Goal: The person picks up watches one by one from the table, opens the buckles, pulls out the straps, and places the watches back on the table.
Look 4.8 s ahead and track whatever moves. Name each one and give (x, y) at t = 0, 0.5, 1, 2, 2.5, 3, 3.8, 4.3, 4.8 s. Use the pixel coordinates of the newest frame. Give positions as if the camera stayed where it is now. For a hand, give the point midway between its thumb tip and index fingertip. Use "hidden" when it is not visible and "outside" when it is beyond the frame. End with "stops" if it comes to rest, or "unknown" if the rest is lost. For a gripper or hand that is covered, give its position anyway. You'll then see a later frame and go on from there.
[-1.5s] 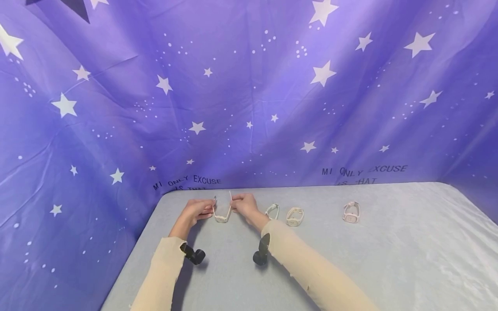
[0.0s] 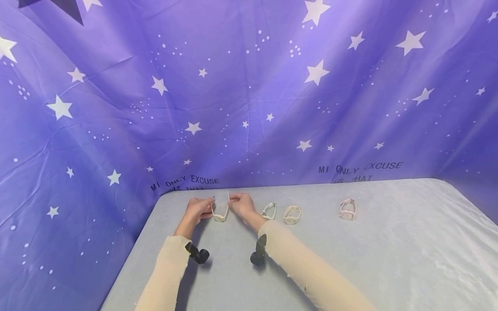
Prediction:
left hand: (214, 204) (214, 205) (217, 204) (257, 201) (262, 213) stops
right hand: (232, 202) (232, 202) (231, 202) (270, 196) (278, 212) (277, 216) (273, 215) stops

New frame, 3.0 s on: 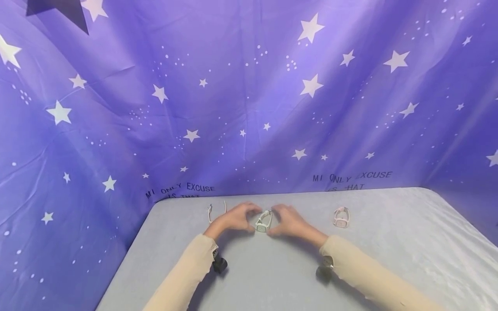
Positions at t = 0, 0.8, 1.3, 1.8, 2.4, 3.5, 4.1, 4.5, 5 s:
mint green watch: (264, 221) (262, 220) (261, 221) (260, 220) (256, 211) (271, 183) (275, 177) (274, 179) (273, 181)
left hand: (261, 223) (262, 223) (261, 223) (260, 222) (255, 213) (272, 183) (276, 177) (273, 181) (273, 186)
right hand: (273, 223) (269, 222) (268, 222) (267, 220) (262, 210) (278, 177) (282, 174) (278, 180) (279, 182)

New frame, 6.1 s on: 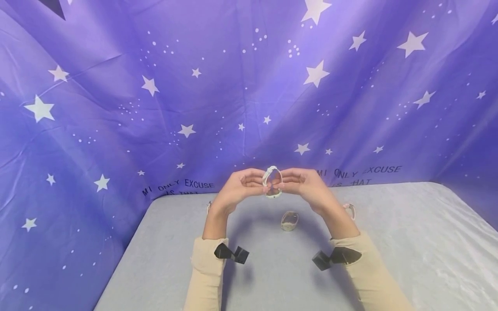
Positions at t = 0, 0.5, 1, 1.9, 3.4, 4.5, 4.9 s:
mint green watch: (272, 182) (273, 185) (272, 190) stops
left hand: (271, 185) (274, 183) (279, 189) (282, 193) stops

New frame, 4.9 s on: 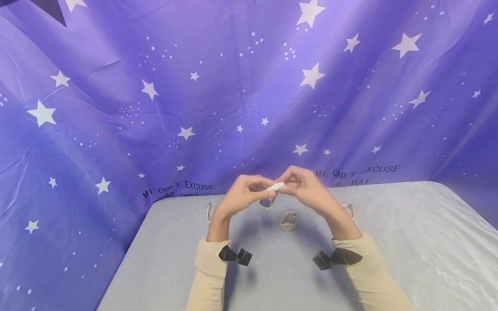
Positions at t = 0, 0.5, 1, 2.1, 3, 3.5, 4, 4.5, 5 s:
mint green watch: (270, 194) (269, 195) (269, 195) (270, 195) (275, 197) (278, 197) (281, 196) (281, 193) (282, 191)
right hand: (283, 188) (280, 188) (282, 187) (286, 181) (286, 178) (284, 177) (284, 175) (288, 172) (289, 170)

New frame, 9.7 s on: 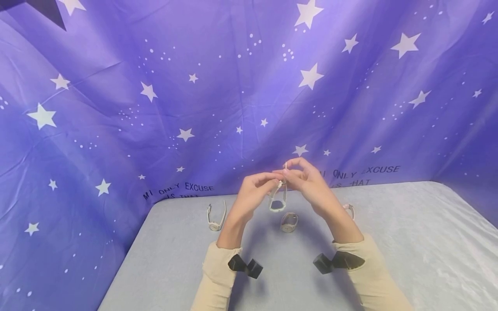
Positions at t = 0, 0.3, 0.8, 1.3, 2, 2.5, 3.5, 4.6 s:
left hand: (284, 180) (282, 178) (279, 177) (281, 180) (281, 182) (279, 181) (277, 180) (272, 178)
right hand: (287, 172) (283, 171) (280, 180) (281, 181) (281, 182) (280, 184) (281, 182) (287, 179)

